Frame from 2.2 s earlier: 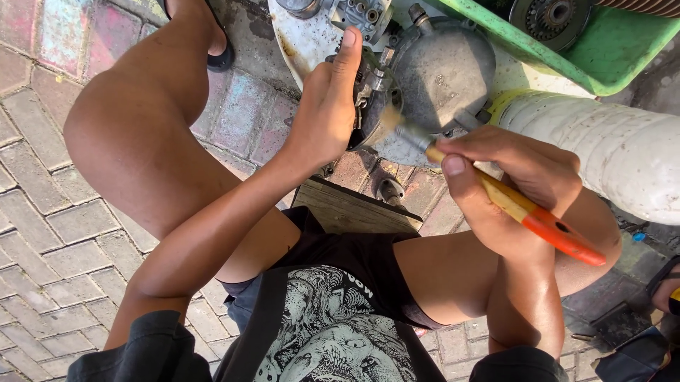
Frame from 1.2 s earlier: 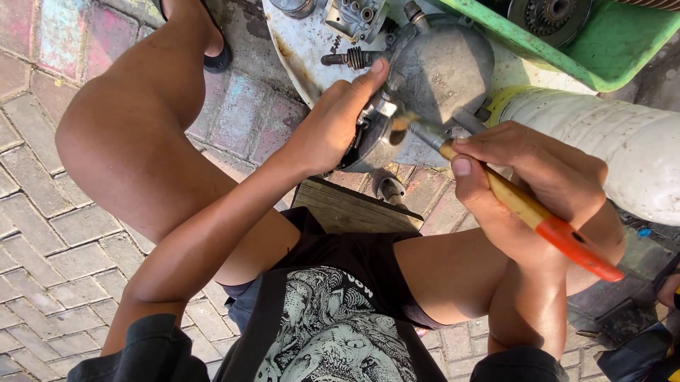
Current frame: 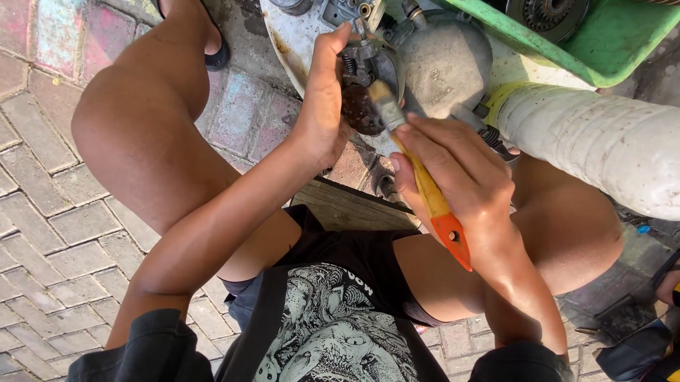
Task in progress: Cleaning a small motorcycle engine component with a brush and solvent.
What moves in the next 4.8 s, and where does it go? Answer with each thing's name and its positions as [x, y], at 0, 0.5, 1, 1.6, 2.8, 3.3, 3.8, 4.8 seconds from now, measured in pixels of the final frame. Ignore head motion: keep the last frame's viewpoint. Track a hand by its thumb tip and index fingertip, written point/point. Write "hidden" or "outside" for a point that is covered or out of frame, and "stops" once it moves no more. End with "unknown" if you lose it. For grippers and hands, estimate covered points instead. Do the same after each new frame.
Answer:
paintbrush with orange-tipped wooden handle: [422, 177] [410, 175] [416, 172] [380, 186] [403, 182] [402, 182] [398, 185] [415, 187]
domed metal engine component with spring and rusty disc: [370, 83] [373, 80] [373, 74] [356, 80] [341, 80] [350, 80] [359, 83] [378, 82]
left hand: [334, 33]/[364, 40] [337, 38]/[379, 38] [336, 37]/[367, 26] [315, 45]/[355, 31] [289, 50]/[335, 31] [296, 48]/[344, 31] [313, 50]/[354, 38] [317, 49]/[372, 38]
right hand: [395, 153]/[401, 134] [386, 150]/[388, 130] [392, 144]/[392, 125] [357, 167]/[351, 155] [377, 166]/[386, 164] [391, 161]/[376, 153] [376, 173]/[383, 163] [400, 168]/[398, 163]

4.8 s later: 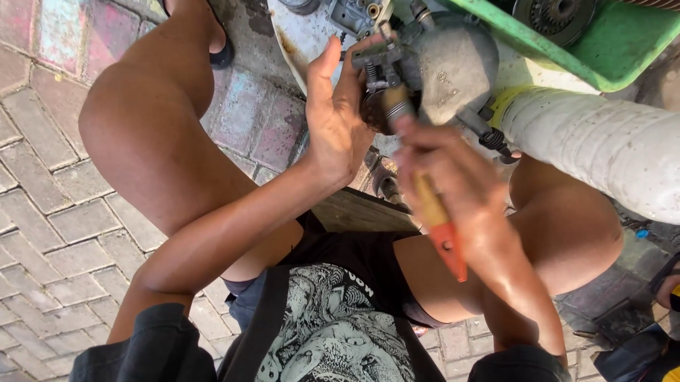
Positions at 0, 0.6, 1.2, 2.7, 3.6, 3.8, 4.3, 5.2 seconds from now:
paintbrush with orange-tipped wooden handle: [424, 188] [408, 195] [423, 197] [415, 205] [429, 191] [438, 187] [429, 186] [422, 204]
domed metal engine component with spring and rusty disc: [388, 83] [386, 77] [383, 71] [379, 79] [387, 85] [386, 87] [383, 81] [407, 105]
left hand: [328, 49]/[384, 39] [317, 46]/[376, 32] [314, 45]/[358, 27] [314, 54]/[364, 34] [322, 63]/[374, 36] [320, 64]/[379, 37] [325, 66]/[372, 37] [363, 81]/[413, 69]
right hand: [409, 169]/[407, 164] [388, 167]/[412, 182] [422, 170]/[399, 149] [392, 183]/[419, 200] [407, 160]/[419, 170] [412, 154]/[423, 169] [406, 155]/[420, 164] [379, 188]/[409, 180]

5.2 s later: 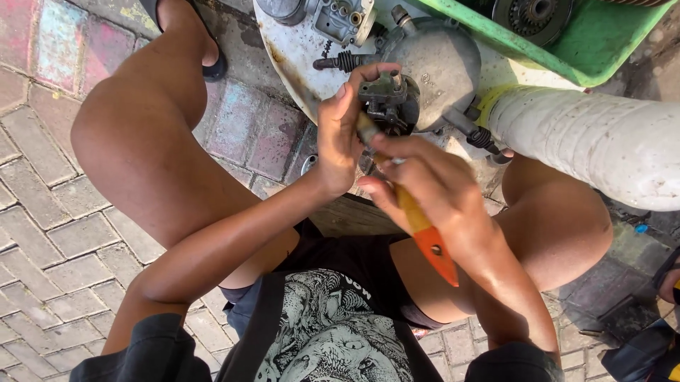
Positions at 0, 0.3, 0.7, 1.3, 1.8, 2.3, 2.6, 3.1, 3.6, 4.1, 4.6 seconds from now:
paintbrush with orange-tipped wooden handle: [406, 202] [423, 190] [431, 193] [486, 193] [516, 198] [511, 199] [521, 213] [500, 232] [472, 234] [475, 216] [481, 203]
domed metal engine component with spring and rusty disc: [388, 106] [386, 106] [384, 111] [373, 125] [375, 152] [383, 152] [365, 148] [361, 141] [364, 121] [359, 111] [350, 110]
left hand: [342, 84]/[393, 72] [347, 83]/[396, 69] [346, 90]/[391, 75] [362, 83]/[408, 100] [370, 88]/[421, 166] [399, 110]/[409, 176] [355, 99]/[396, 163] [334, 75]/[395, 146] [335, 41]/[419, 116] [332, 49]/[400, 103] [326, 51]/[391, 103]
right hand: [363, 187]/[392, 179] [385, 183]/[412, 166] [381, 179]/[417, 175] [437, 151]/[453, 153] [470, 160]/[490, 150] [462, 152]/[482, 149] [458, 186]/[474, 176] [430, 200]/[438, 194] [414, 195]/[416, 194] [428, 176]/[429, 166] [434, 157]/[439, 152]

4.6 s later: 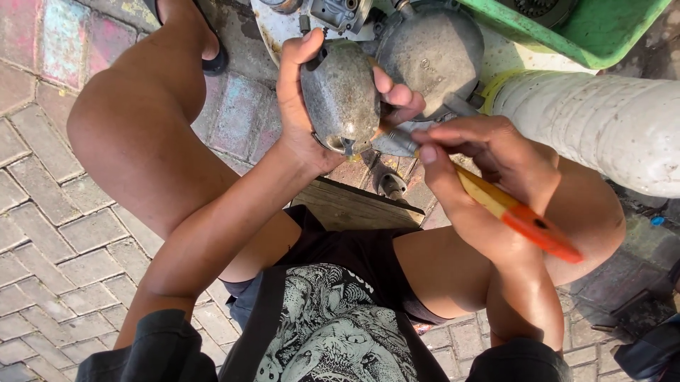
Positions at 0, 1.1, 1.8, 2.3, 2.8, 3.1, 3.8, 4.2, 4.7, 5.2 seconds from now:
paintbrush with orange-tipped wooden handle: [478, 191] [473, 196] [489, 186] [468, 189] [461, 187] [445, 171] [439, 126] [447, 139] [447, 139] [408, 196]
domed metal engine component with spring and rusty disc: [340, 95] [338, 93] [334, 97] [339, 92] [334, 87] [339, 84] [372, 101] [385, 123] [346, 110] [340, 97]
left hand: [314, 33]/[382, 86] [311, 36]/[378, 77] [306, 42]/[373, 80] [311, 40]/[378, 71] [300, 33]/[361, 57] [307, 29]/[365, 49] [335, 68]/[352, 47] [320, 55]/[384, 80] [288, 49]/[358, 79] [289, 47]/[344, 63]
right hand: [429, 144]/[434, 138] [411, 164]/[422, 157] [433, 150]/[445, 142] [411, 152]/[420, 148] [412, 151]/[411, 146] [409, 127]/[401, 113] [390, 119]/[411, 135] [427, 121]/[445, 157] [427, 135]/[410, 136] [383, 177]/[388, 187]

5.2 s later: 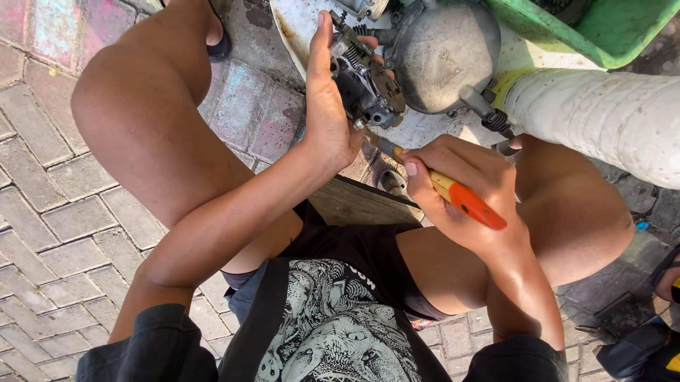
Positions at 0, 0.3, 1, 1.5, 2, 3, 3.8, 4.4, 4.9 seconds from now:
paintbrush with orange-tipped wooden handle: [436, 180] [437, 180] [421, 180] [427, 183] [435, 172] [454, 186] [452, 177] [449, 161] [453, 164]
domed metal engine component with spring and rusty disc: [367, 80] [357, 69] [359, 70] [359, 72] [362, 68] [368, 67] [367, 66] [361, 63] [360, 64]
left hand: [322, 23]/[373, 45] [299, 8]/[361, 30] [303, 14]/[363, 38] [301, 14]/[367, 39] [305, 13]/[363, 35] [318, 15]/[360, 21] [319, 13]/[374, 29] [306, 13]/[310, 11] [303, 14]/[318, 4]
right hand: [412, 160]/[413, 172] [416, 173]/[416, 154] [396, 172]/[395, 150] [410, 177]/[398, 159] [418, 161]/[411, 155] [435, 157]/[429, 163] [431, 158]/[423, 158] [434, 141]/[427, 140] [430, 149]/[424, 146]

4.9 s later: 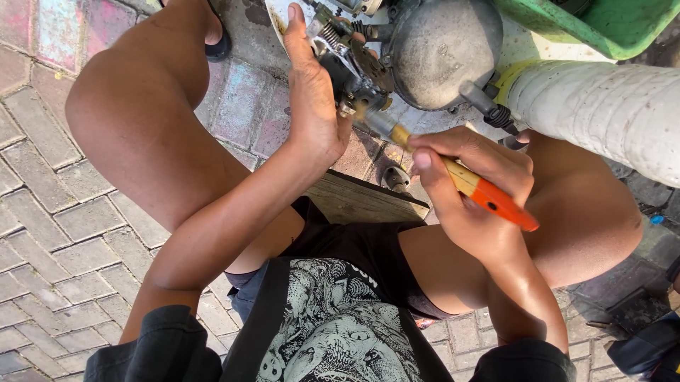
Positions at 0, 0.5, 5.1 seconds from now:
paintbrush with orange-tipped wooden handle: [446, 168] [431, 172] [535, 158]
domed metal engine component with spring and rusty disc: [353, 64] [351, 65] outside
left hand: [289, 16]/[309, 3] [299, 16]/[354, 35] [234, 19]/[272, 2]
right hand: [422, 153]/[416, 149] [411, 166]/[414, 151] [638, 129]/[485, 101]

